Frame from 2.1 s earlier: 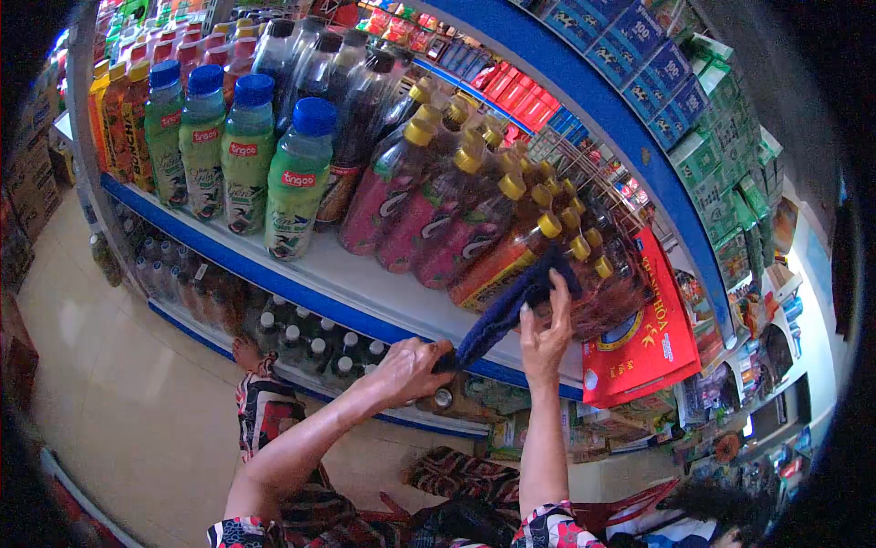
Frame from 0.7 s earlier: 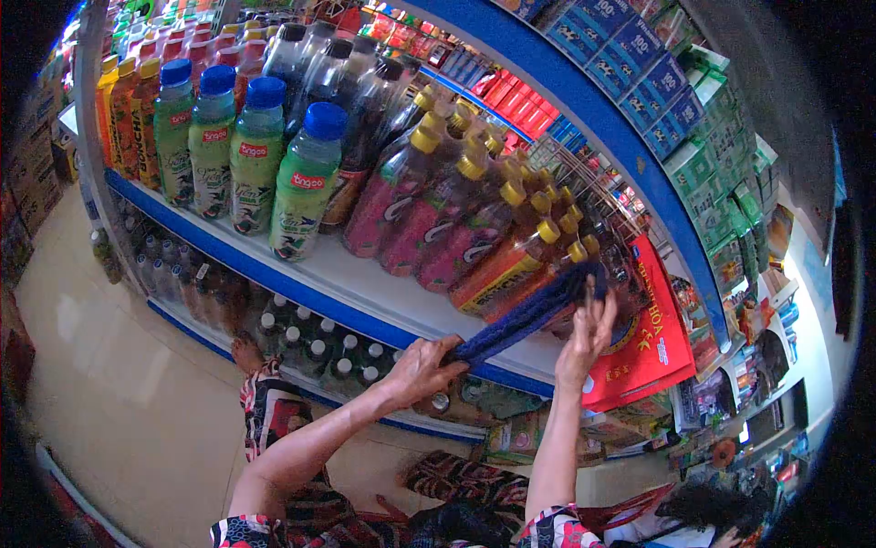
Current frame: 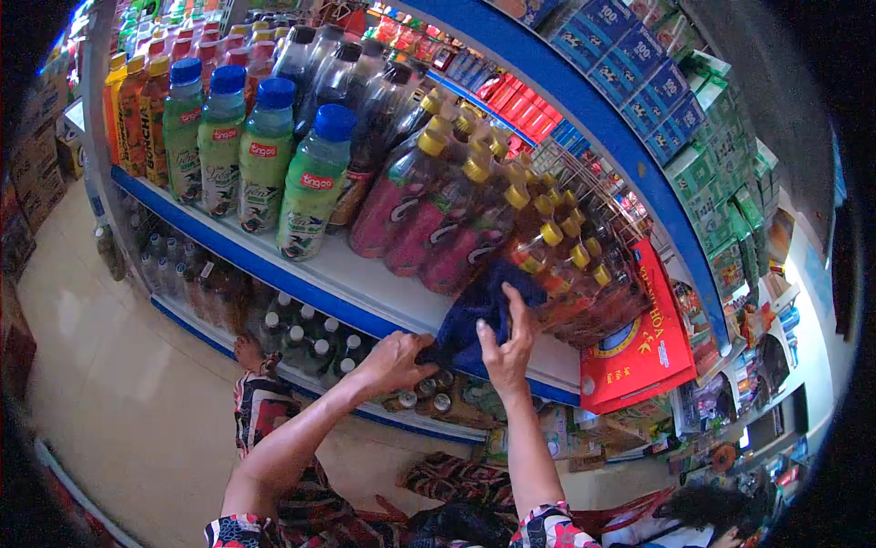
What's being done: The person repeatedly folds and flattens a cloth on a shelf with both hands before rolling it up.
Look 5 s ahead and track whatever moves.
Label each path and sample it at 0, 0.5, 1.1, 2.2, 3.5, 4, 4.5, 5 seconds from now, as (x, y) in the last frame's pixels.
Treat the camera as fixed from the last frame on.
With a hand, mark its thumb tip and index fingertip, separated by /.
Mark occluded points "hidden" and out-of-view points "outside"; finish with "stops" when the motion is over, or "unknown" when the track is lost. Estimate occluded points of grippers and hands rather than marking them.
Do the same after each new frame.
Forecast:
dark blue cloth: (479, 315) (463, 317) (453, 258) (434, 285) (438, 305) (455, 335) (424, 326) (395, 311)
left hand: (435, 372)/(426, 344) (427, 382)/(421, 356) (409, 331)/(398, 327) (404, 365)/(399, 350) (390, 353)/(386, 331) (391, 361)/(392, 347) (364, 299)/(367, 301) (309, 258)/(304, 247)
right hand: (481, 323)/(504, 286) (467, 313)/(484, 275) (494, 237)/(521, 189) (440, 271)/(454, 225) (476, 330)/(489, 298) (542, 364)/(541, 330) (525, 370)/(527, 334) (437, 368)/(438, 332)

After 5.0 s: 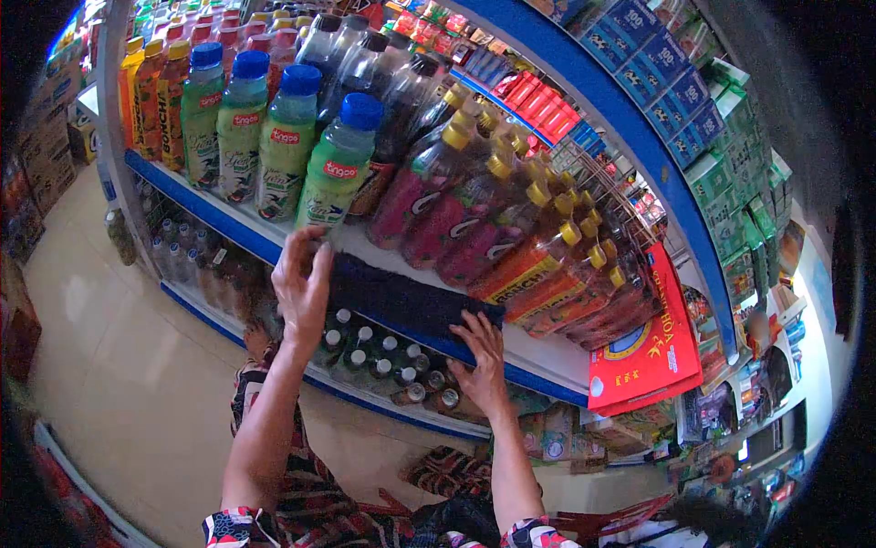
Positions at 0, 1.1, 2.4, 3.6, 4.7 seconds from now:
dark blue cloth: (411, 304) (428, 316) (487, 349) (479, 327) (526, 353)
left hand: (328, 247)/(324, 237) (392, 331)/(415, 300) (406, 313)/(402, 303) (431, 353)/(449, 325) (444, 375)/(465, 353)
right hand: (450, 363)/(453, 327) (480, 352)/(477, 340) (555, 362)/(563, 352) (497, 365)/(501, 342) (532, 364)/(546, 346)

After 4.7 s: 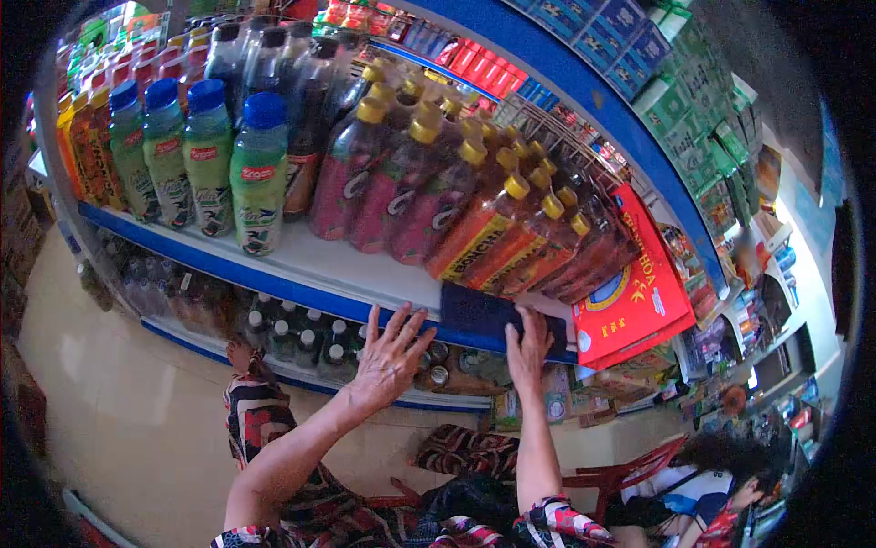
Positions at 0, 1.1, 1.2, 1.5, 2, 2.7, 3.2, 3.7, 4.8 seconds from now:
dark blue cloth: (500, 319) (523, 319) (518, 320) (501, 320) (479, 314) (409, 293) (353, 271) (380, 279) (435, 294)
left hand: (415, 356)/(431, 331) (412, 358)/(424, 340) (413, 359)/(425, 341) (412, 357)/(424, 341) (406, 360)/(417, 345) (405, 369)/(412, 352) (405, 367)/(415, 347) (385, 342)/(396, 317) (391, 341)/(405, 312)
right hand: (508, 329)/(519, 308) (530, 326)/(537, 306) (524, 330)/(533, 309) (505, 330)/(517, 308) (470, 338)/(480, 310) (389, 314)/(387, 282) (332, 305)/(326, 267) (393, 306)/(377, 285) (470, 335)/(466, 312)

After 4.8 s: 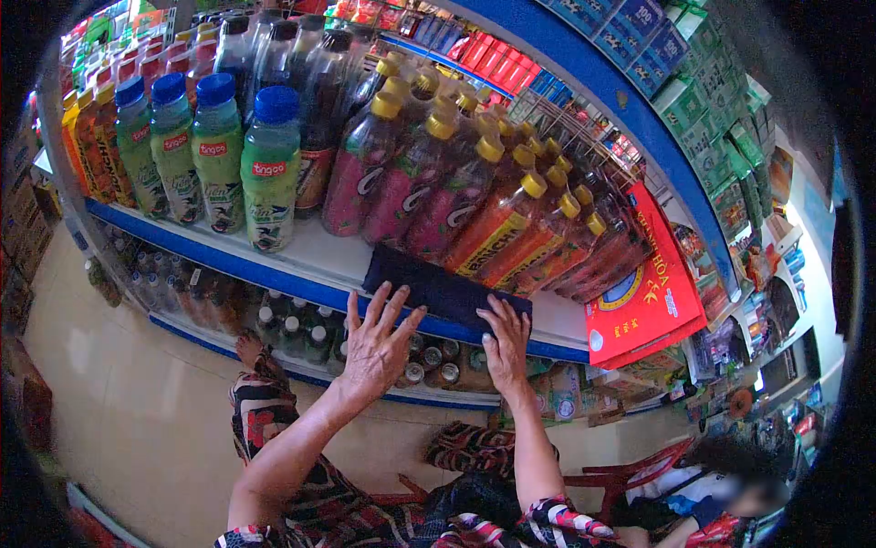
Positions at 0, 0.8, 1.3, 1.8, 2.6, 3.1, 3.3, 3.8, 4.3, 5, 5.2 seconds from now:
dark blue cloth: (449, 292) (527, 313) (541, 311) (520, 313) (477, 306) (448, 290) (410, 285) (375, 276) (382, 278) (409, 328) (423, 336)
left hand: (404, 340)/(419, 310) (404, 339)/(419, 312) (403, 339)/(419, 310) (404, 339)/(419, 310) (397, 334)/(410, 299) (385, 318)/(396, 288) (382, 314)/(393, 289) (332, 288)/(334, 257) (326, 294)/(328, 258) (324, 292)/(325, 268) (329, 293)/(326, 273)
right hand: (483, 334)/(480, 311) (557, 337)/(552, 326) (554, 324)/(563, 312) (519, 334)/(538, 315) (464, 340)/(478, 308) (413, 333)/(430, 289) (384, 326)/(394, 280) (369, 321)/(365, 275) (443, 327)/(442, 295) (485, 344)/(486, 330) (499, 335)/(500, 323)

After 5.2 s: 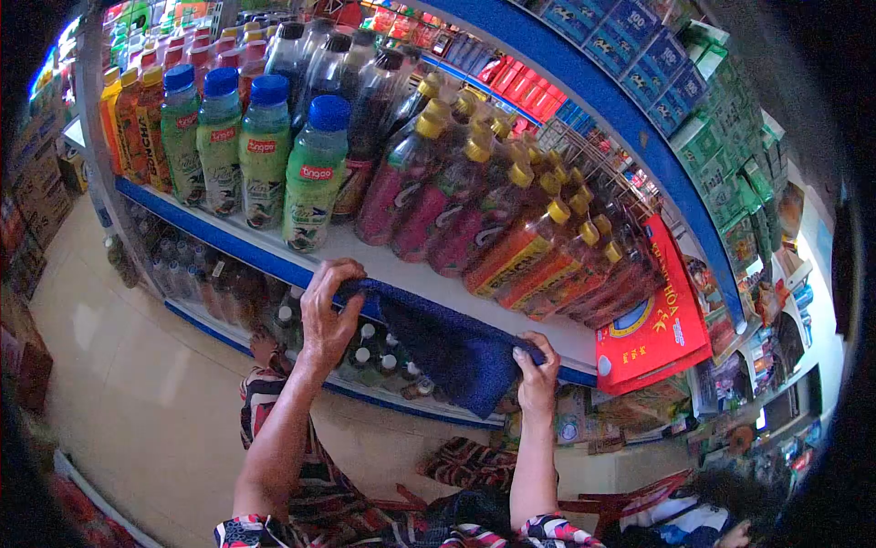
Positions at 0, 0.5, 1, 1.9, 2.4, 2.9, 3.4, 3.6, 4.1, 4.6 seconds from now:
dark blue cloth: (445, 345) (454, 329) (476, 349) (466, 346) (461, 335) (451, 312) (453, 319) (448, 321) stops
left hand: (360, 297)/(359, 277) (366, 306)/(372, 288) (380, 319)/(391, 305) (386, 320)/(392, 308) (380, 300)/(386, 291) (373, 298)/(380, 287) (376, 298)/(373, 297) (379, 300)/(372, 299) (374, 306)/(371, 281) (364, 299)/(370, 285)
right hand: (514, 351)/(516, 340) (538, 322)/(539, 312) (552, 330)/(555, 324) (557, 333)/(555, 326) (553, 334)/(548, 328) (554, 330)/(547, 322) (532, 351)/(528, 342) (528, 354)/(523, 346) (502, 350)/(511, 323) (429, 366)/(435, 327)

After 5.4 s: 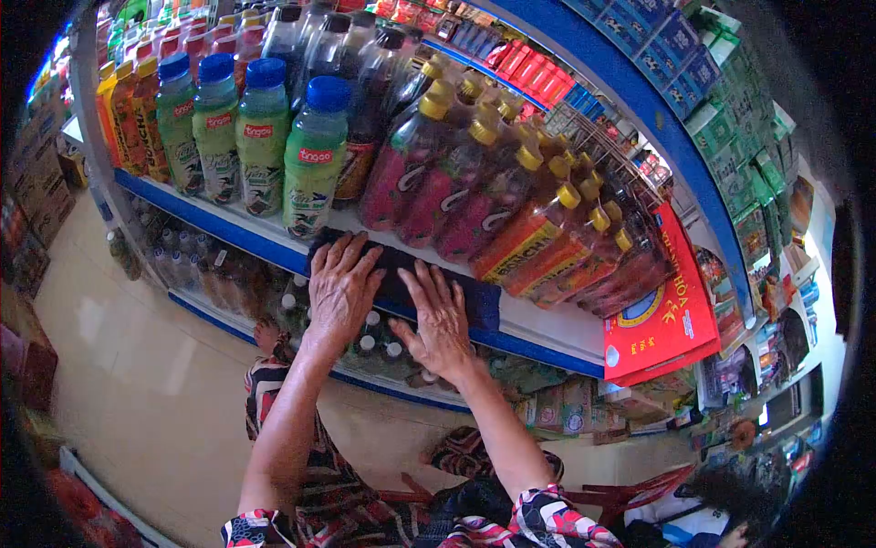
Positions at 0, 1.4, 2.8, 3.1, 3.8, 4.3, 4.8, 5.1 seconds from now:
dark blue cloth: (404, 279) (448, 311) (540, 323) (546, 325) (555, 325) (539, 330) (516, 270) (534, 230)
left hand: (378, 273)/(375, 247) (350, 306)/(382, 272) (496, 317)/(511, 300) (502, 348)/(527, 323) (509, 334)/(527, 325) (487, 308)/(493, 296) (432, 242)/(431, 228) (435, 228)/(445, 210)
right hand: (394, 322)/(404, 271) (518, 339)/(518, 323) (566, 350)/(568, 331) (579, 351)/(580, 333) (577, 346)/(585, 329) (574, 360)/(578, 344) (583, 298)/(590, 284) (627, 281)/(628, 262)

